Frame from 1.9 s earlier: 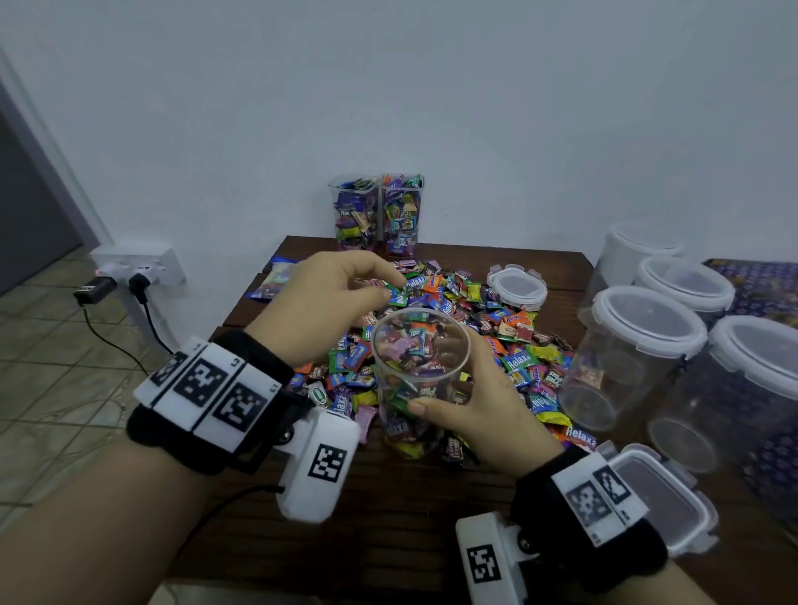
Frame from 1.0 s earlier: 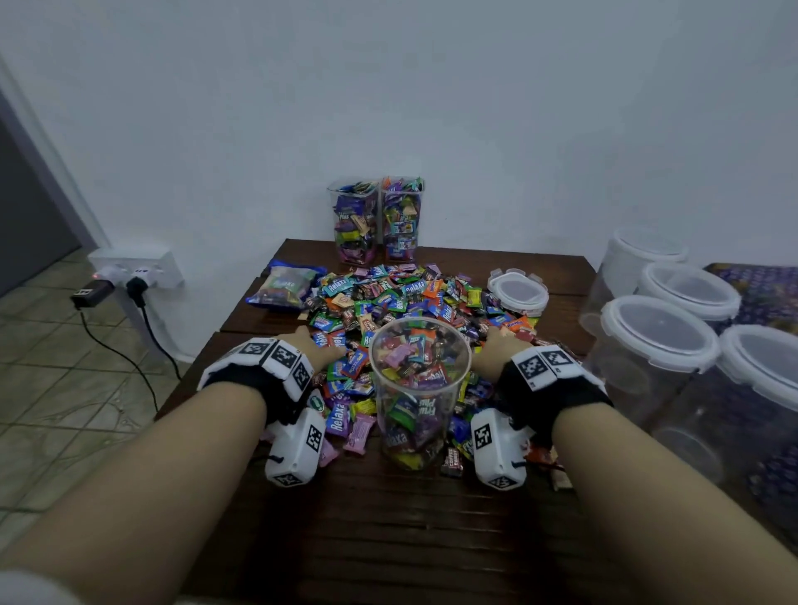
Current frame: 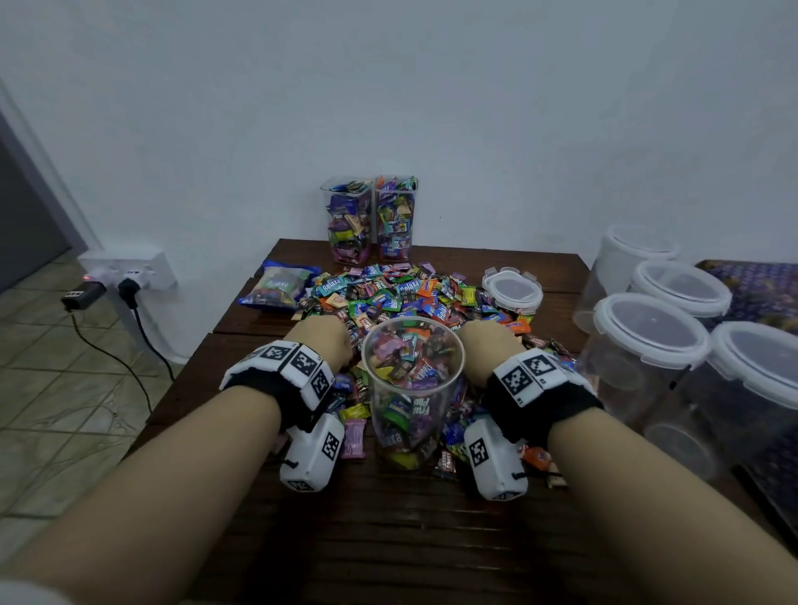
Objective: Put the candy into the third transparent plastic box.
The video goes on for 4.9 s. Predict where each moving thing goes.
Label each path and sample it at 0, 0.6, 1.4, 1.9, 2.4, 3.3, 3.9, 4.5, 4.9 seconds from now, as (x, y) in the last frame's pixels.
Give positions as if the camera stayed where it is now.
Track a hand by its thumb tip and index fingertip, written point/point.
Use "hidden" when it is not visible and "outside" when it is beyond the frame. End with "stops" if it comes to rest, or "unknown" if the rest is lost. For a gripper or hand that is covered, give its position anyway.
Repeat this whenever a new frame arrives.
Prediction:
handful of wrapped candies: hidden (355, 283) (387, 282) (405, 291) (410, 346) hidden hidden hidden hidden
handful of wrapped candies: hidden (481, 292) (420, 331) hidden hidden hidden hidden hidden hidden
left hand: (342, 345)/(336, 358) (355, 287)/(363, 288) (383, 293)/(396, 291) (397, 299)/(412, 295) (423, 326)/(445, 299) (263, 415)/(266, 421) (313, 436)/(306, 430) (277, 409)/(267, 419) (326, 369)/(316, 359)
right hand: (456, 352)/(453, 360) (480, 298)/(465, 291) (434, 334)/(397, 310) (401, 379)/(450, 291) (392, 404)/(425, 323) (457, 438)/(455, 436) (531, 451)/(537, 464) (490, 438)/(496, 449) (470, 367)/(476, 366)

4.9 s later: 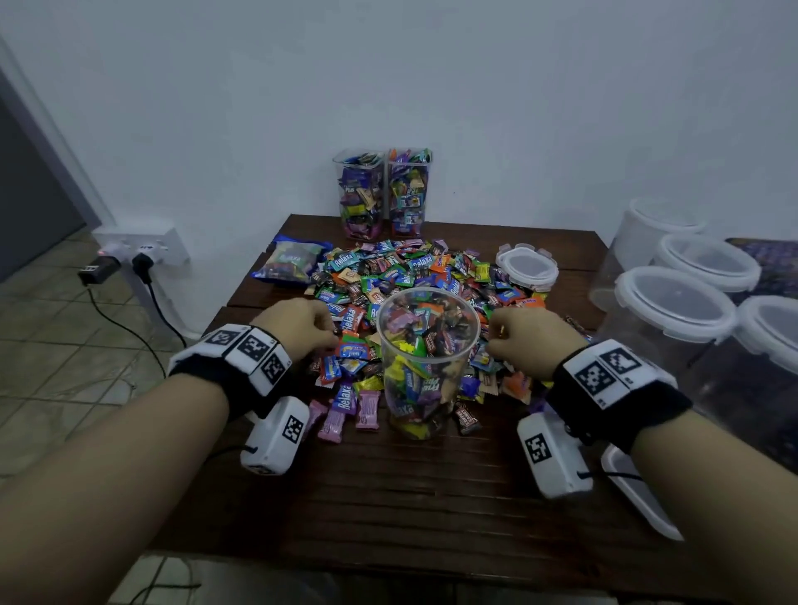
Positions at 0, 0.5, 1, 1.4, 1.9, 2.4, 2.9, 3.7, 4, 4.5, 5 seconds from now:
handful of wrapped candies: hidden hidden hidden (347, 316) (341, 306) (336, 274) (338, 263) (356, 254) (396, 258) (420, 301) hidden
handful of wrapped candies: hidden hidden hidden hidden hidden (508, 303) (457, 280) hidden hidden hidden hidden
left hand: (340, 342)/(330, 332) (372, 374)/(373, 340) (348, 333)/(340, 348) (349, 318)/(352, 316) (343, 311)/(346, 302) (349, 275)/(357, 271) (355, 263)/(372, 260) (361, 243)/(380, 239) (406, 251)/(423, 247) (436, 290)/(455, 266) (365, 280)/(378, 270)
right hand: (484, 341)/(490, 340) (461, 378)/(454, 352) (481, 349)/(476, 354) (487, 346)/(474, 337) (489, 370)/(474, 359) (510, 306)/(488, 297) (452, 282)/(429, 264) (411, 337)/(450, 244) (397, 372)/(459, 278) (400, 368)/(448, 289) (399, 390)/(453, 292)

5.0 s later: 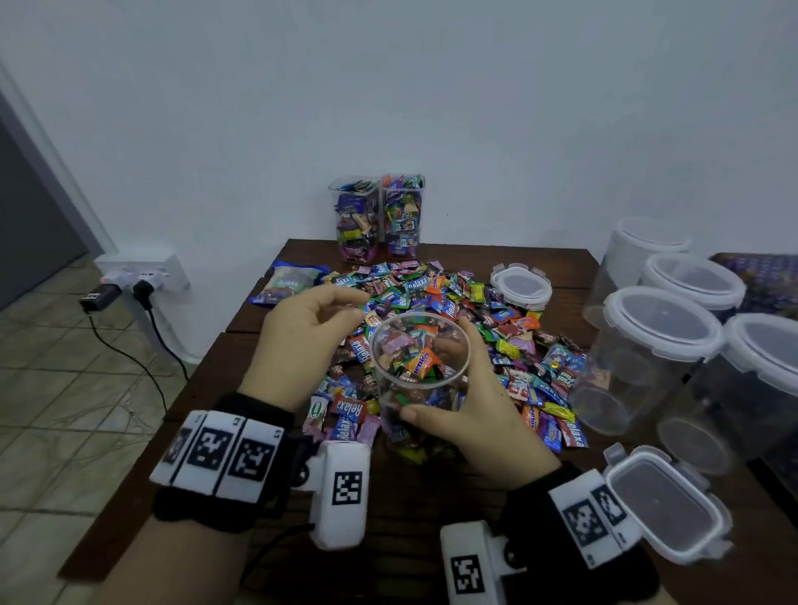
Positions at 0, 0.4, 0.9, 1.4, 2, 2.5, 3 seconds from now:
handful of wrapped candies: hidden hidden hidden hidden (351, 339) (347, 295) (361, 292)
handful of wrapped candies: hidden hidden hidden hidden (489, 338) (453, 290) (423, 333)
left hand: (359, 306)/(372, 297) (370, 435)/(368, 353) (367, 416)/(374, 395) (363, 378)/(362, 376) (355, 340)/(348, 349) (358, 294)/(363, 286) (375, 292)/(379, 283)
right hand: (395, 414)/(446, 315) (448, 439)/(442, 341) (455, 413)/(447, 393) (457, 384)/(438, 380) (488, 346)/(477, 354) (454, 293)/(444, 298) (399, 334)/(398, 335)

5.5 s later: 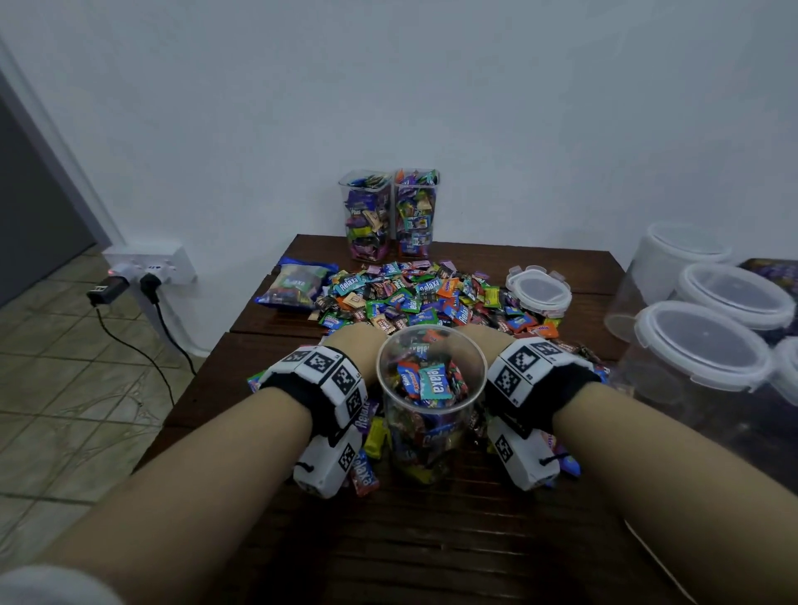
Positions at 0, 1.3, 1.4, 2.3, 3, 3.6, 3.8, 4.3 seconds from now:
handful of wrapped candies: hidden (375, 292) (373, 285) (399, 300) (428, 350) hidden hidden hidden
left hand: (381, 361)/(376, 365) (380, 299)/(389, 290) (377, 294)/(386, 284) (416, 305)/(436, 294) (462, 353)/(478, 306) (312, 284)/(325, 300) (323, 344)/(286, 332) (372, 418)/(359, 348)
right hand: (435, 359)/(440, 363) (497, 289)/(472, 290) (489, 287)/(465, 288) (410, 418)/(460, 305) (410, 429)/(442, 335) (469, 411)/(466, 344) (485, 384)/(503, 332) (473, 442)/(462, 363)

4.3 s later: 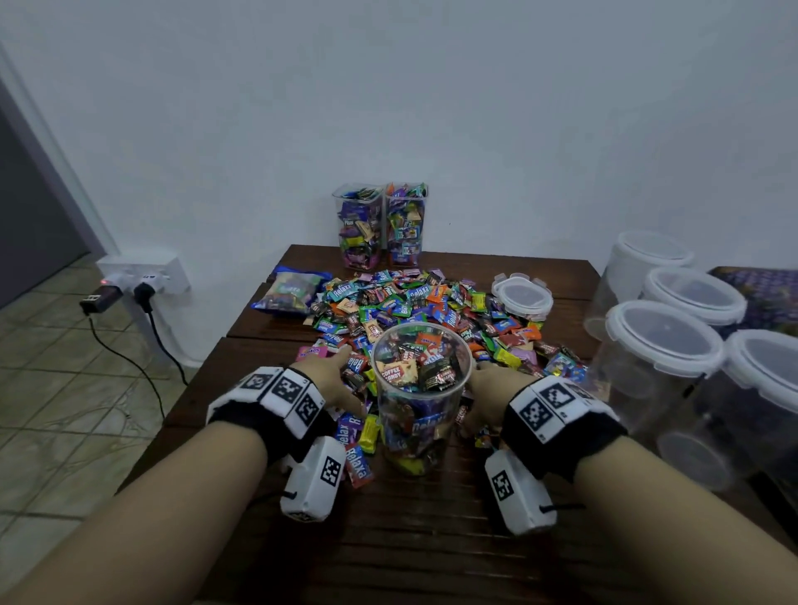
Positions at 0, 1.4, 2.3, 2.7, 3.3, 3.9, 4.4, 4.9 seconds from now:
handful of wrapped candies: hidden (331, 352) (338, 302) (342, 299) (417, 330) (431, 349) hidden hidden
handful of wrapped candies: hidden (498, 332) (430, 338) hidden hidden hidden hidden hidden
left hand: (366, 415)/(352, 350) (341, 359)/(337, 355) (354, 309)/(361, 298) (357, 305)/(365, 292) (436, 325)/(448, 300) (433, 329)/(451, 318) (357, 357)/(355, 326) (355, 462)/(375, 383)
right hand: (462, 435)/(451, 363) (508, 328)/(481, 327) (439, 335)/(401, 328) (448, 345)/(451, 289) (400, 418)/(428, 335) (400, 417)/(431, 335) (445, 429)/(463, 337) (471, 440)/(453, 369)

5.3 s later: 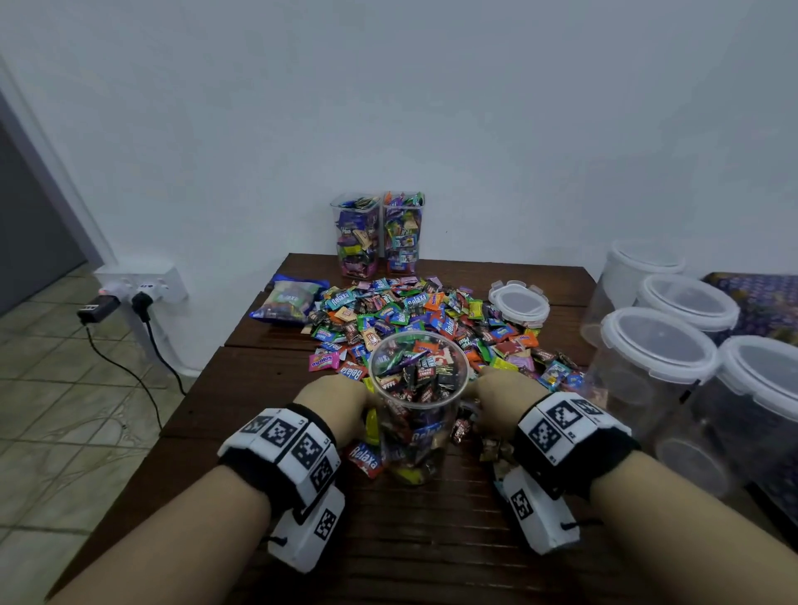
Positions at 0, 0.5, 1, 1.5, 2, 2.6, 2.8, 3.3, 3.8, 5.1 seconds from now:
handful of wrapped candies: hidden hidden (346, 342) (353, 321) (357, 321) (410, 343) (412, 351) (416, 362) (411, 373) (409, 370)
handful of wrapped candies: hidden hidden (493, 339) (437, 319) (416, 366) hidden hidden hidden hidden hidden
left hand: (360, 421)/(368, 414) (348, 396)/(351, 405) (357, 340)/(358, 340) (367, 297)/(371, 297) (373, 295)/(378, 295) (426, 320)/(433, 314) (430, 330)/(438, 320) (417, 310)/(449, 287) (406, 354)/(421, 324) (460, 395)/(412, 303)
right hand: (472, 419)/(455, 398) (489, 388)/(468, 392) (492, 333)/(475, 339) (430, 312)/(406, 307) (424, 332)/(427, 293) (400, 425)/(427, 343) (401, 425)/(428, 342) (399, 425)/(430, 344) (400, 425)/(428, 348) (442, 390)/(461, 358)

